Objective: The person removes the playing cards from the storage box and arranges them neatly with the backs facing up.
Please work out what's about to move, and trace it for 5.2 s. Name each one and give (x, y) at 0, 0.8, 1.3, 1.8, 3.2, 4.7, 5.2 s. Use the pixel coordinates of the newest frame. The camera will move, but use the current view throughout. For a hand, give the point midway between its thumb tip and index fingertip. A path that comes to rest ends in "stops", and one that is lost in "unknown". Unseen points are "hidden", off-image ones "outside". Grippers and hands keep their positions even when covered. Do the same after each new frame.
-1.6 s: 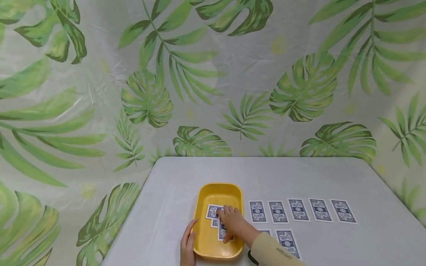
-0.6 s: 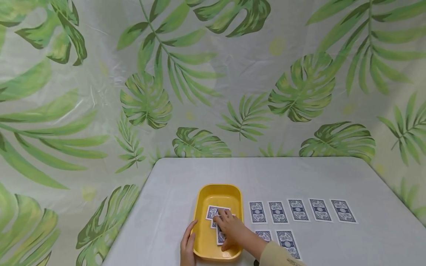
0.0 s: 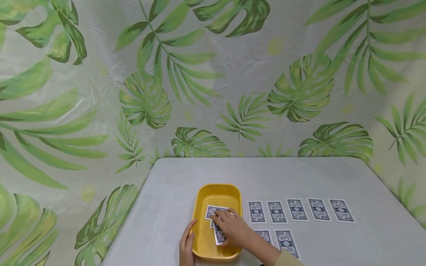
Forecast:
blue-backed playing card: (222, 231) (250, 223) (279, 223) (304, 235) (306, 242) stops
right hand: (217, 229) (245, 220) (274, 222) (299, 235) (290, 226) (221, 215) (221, 214)

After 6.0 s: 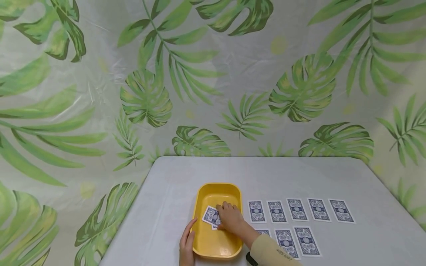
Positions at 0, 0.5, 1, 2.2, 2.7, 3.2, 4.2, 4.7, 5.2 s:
blue-backed playing card: (215, 218) (216, 222) (217, 226) (222, 218) (267, 215) (305, 222) (327, 237) stops
right hand: (220, 216) (216, 219) (218, 223) (220, 214) (264, 212) (304, 219) (326, 236) (317, 223) (270, 203)

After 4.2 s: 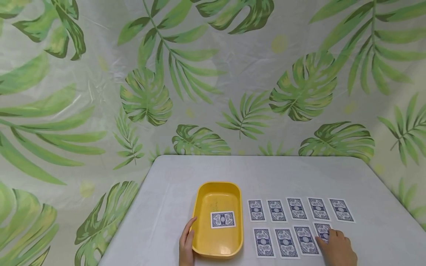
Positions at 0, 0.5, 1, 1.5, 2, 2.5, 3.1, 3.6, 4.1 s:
right hand: (326, 236) (317, 223) (270, 203) (230, 209) (221, 220) (220, 221) (219, 225) (219, 226) (222, 209)

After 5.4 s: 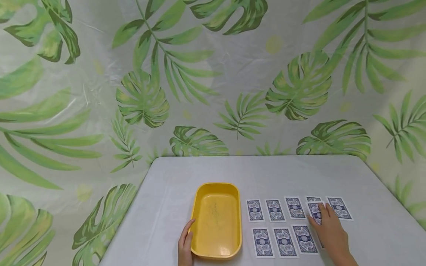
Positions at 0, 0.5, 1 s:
blue-backed playing card: (319, 214) (344, 226) hidden
right hand: (316, 210) (338, 221) unknown

